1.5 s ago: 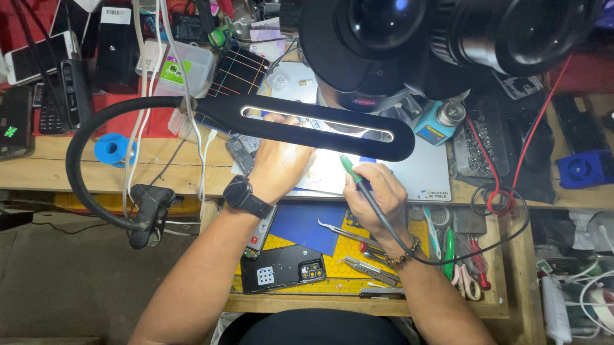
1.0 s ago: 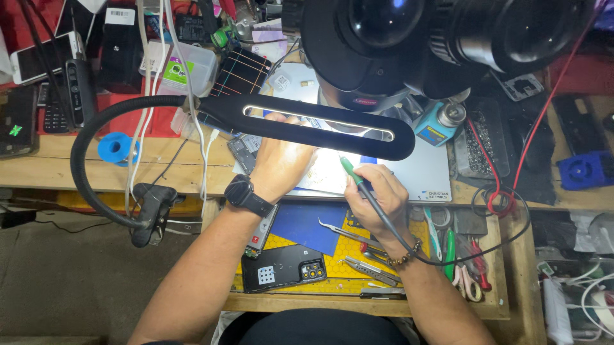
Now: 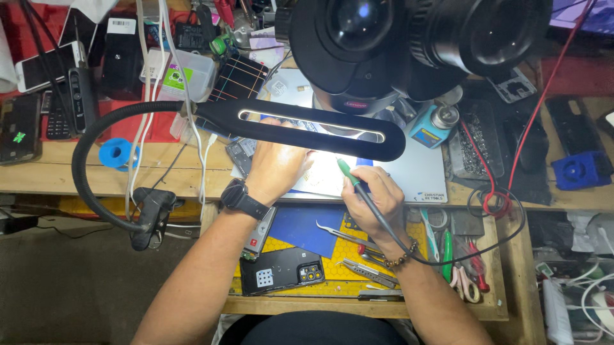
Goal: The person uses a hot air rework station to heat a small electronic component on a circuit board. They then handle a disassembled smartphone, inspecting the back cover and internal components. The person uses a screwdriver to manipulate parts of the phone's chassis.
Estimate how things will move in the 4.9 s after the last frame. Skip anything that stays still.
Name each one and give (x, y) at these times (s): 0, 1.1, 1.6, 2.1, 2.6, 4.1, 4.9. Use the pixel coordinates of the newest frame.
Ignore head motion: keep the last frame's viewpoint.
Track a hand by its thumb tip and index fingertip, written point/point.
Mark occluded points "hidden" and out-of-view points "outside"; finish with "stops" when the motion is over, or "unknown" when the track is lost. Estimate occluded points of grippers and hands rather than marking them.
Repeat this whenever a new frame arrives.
left hand: (313, 155)/(314, 144) (292, 147)/(283, 119) (287, 128)/(287, 111) (307, 152)/(302, 145) (306, 151)/(309, 145) (304, 148)/(307, 141) (257, 162)/(264, 154)

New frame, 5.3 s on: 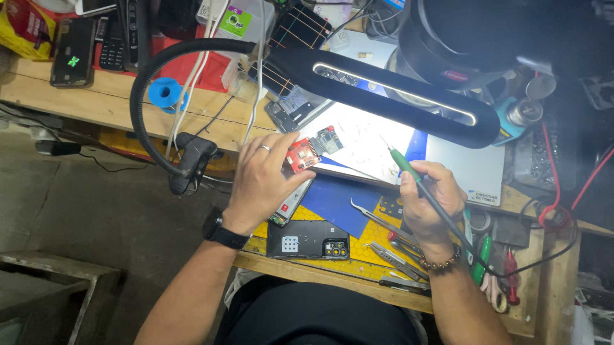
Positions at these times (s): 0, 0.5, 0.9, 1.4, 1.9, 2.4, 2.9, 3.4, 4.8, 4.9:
green-handled soldering iron: (419, 180) (422, 180) (439, 186) (485, 210) outside hidden hidden hidden hidden hidden
small red circuit board with adapter: (312, 150) (309, 150) (305, 157) (312, 159) (312, 167) (313, 176) (312, 182) (323, 187) outside hidden
left hand: (311, 176)/(295, 133) (308, 172)/(290, 129) (303, 177)/(286, 145) (311, 182)/(293, 151) (313, 189)/(298, 158) (317, 197)/(305, 166) (319, 199)/(306, 168) (318, 202)/(307, 171) (309, 236)/(305, 208) (314, 240)/(312, 209)
right hand: (407, 170)/(416, 164) (411, 170)/(421, 163) (434, 181)/(439, 174) (487, 212)/(488, 204) outside (579, 4)/(579, 32) (542, 21)/(553, 32) (564, 86)/(569, 87) outside unknown

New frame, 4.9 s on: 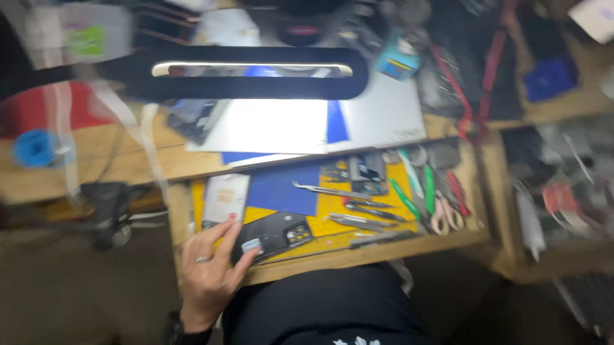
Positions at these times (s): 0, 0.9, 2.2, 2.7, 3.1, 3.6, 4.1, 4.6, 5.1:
Samsung Galaxy smartphone: (195, 119) (166, 120) (193, 115) (233, 152) (241, 172) (232, 177) (226, 181) (225, 184) (241, 182)
left hand: (254, 251)/(235, 226) (186, 171)/(161, 149) (188, 158)/(148, 144) (227, 196)/(188, 163) (226, 206)/(237, 175) (181, 176)/(240, 160) (175, 183)/(240, 170) (176, 186)/(241, 174) (190, 191)/(243, 170)

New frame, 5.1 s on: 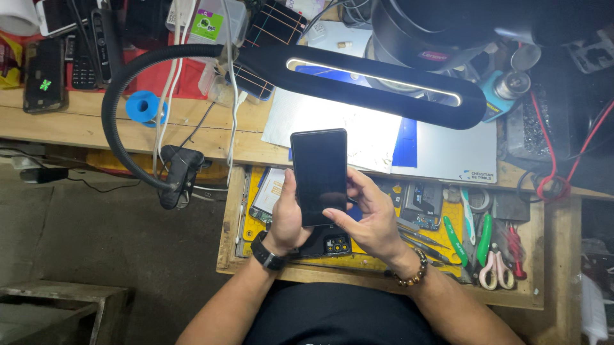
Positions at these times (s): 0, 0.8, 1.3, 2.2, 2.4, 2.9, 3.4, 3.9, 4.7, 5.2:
Samsung Galaxy smartphone: (320, 177) (300, 183) (294, 186) (308, 189) (314, 185) (319, 170) (308, 137) (312, 140) (310, 135) (310, 135)
left hand: (285, 169)/(334, 166) (249, 144)/(317, 147) (231, 158)/(303, 154) (253, 169)/(321, 153) (275, 173)/(324, 154) (305, 194)/(315, 178) (289, 152)/(296, 135) (293, 153)/(288, 138) (307, 197)/(295, 200) (272, 184)/(283, 189)
right hand: (326, 212)/(337, 164) (324, 215)/(328, 175) (309, 235)/(320, 178) (307, 235)/(335, 175) (307, 234)/(335, 171) (307, 228)/(346, 158) (324, 202)/(337, 158) (329, 193)/(339, 158) (328, 200)/(335, 206) (375, 172)/(375, 168)

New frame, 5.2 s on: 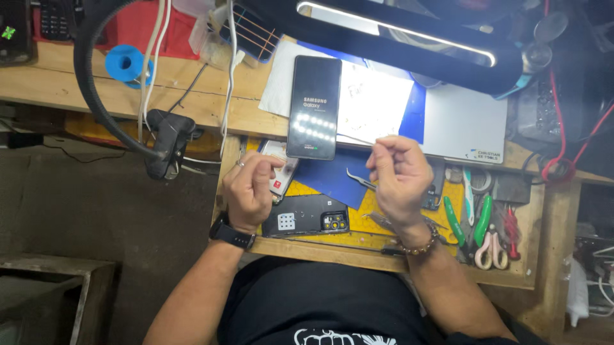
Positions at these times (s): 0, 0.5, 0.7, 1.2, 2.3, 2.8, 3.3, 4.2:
black phone back cover: (305, 217) (305, 217) (294, 208) (307, 207) (306, 213) stops
opened phone with silver battery: (279, 170) (279, 170) (279, 170) (279, 170) (279, 170) (276, 162) (269, 158) (268, 162)
curved metal tweezers: (365, 182) (365, 182) (365, 182) (365, 182) (374, 166) (375, 160) (387, 177) (387, 177)
blue plastic sheet: (332, 178) (332, 178) (332, 178) (332, 178) (332, 166) (333, 164) (335, 169) (335, 169)
left hand: (267, 155)/(279, 162) (246, 152)/(267, 160) (254, 151)/(266, 160) (305, 230)/(304, 194) (298, 198)/(295, 177) (288, 176)/(270, 148) (281, 166)/(271, 142) (278, 229)/(283, 193)
right hand: (377, 146)/(378, 142) (335, 210)/(330, 187) (337, 229)/(327, 200) (336, 232)/(329, 210) (356, 194)/(354, 184) (358, 186)/(357, 177) (375, 203)/(376, 196) (336, 229)/(337, 203)

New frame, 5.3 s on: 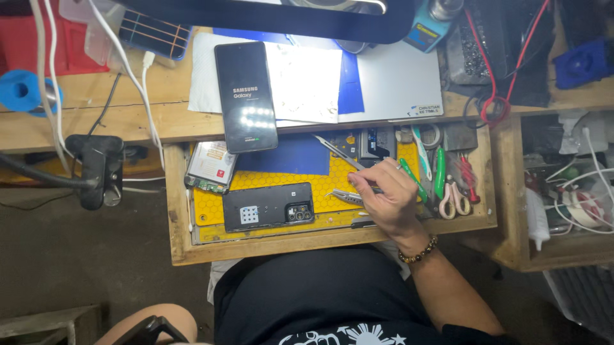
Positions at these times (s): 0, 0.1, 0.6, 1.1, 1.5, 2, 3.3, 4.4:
left hand: (263, 340)/(256, 337) (264, 342)/(258, 337) (261, 337)/(248, 331) (252, 323)/(233, 319) (250, 307)/(229, 300) (263, 293)/(241, 288) (243, 227)/(230, 241) (247, 226)/(237, 242)
right hand: (351, 174)/(357, 178) (352, 174)/(359, 178) (351, 176)/(357, 178) (347, 176)/(352, 180) (351, 176)/(356, 178) (362, 171)/(362, 166) (349, 209)/(367, 226) (349, 215)/(371, 226)

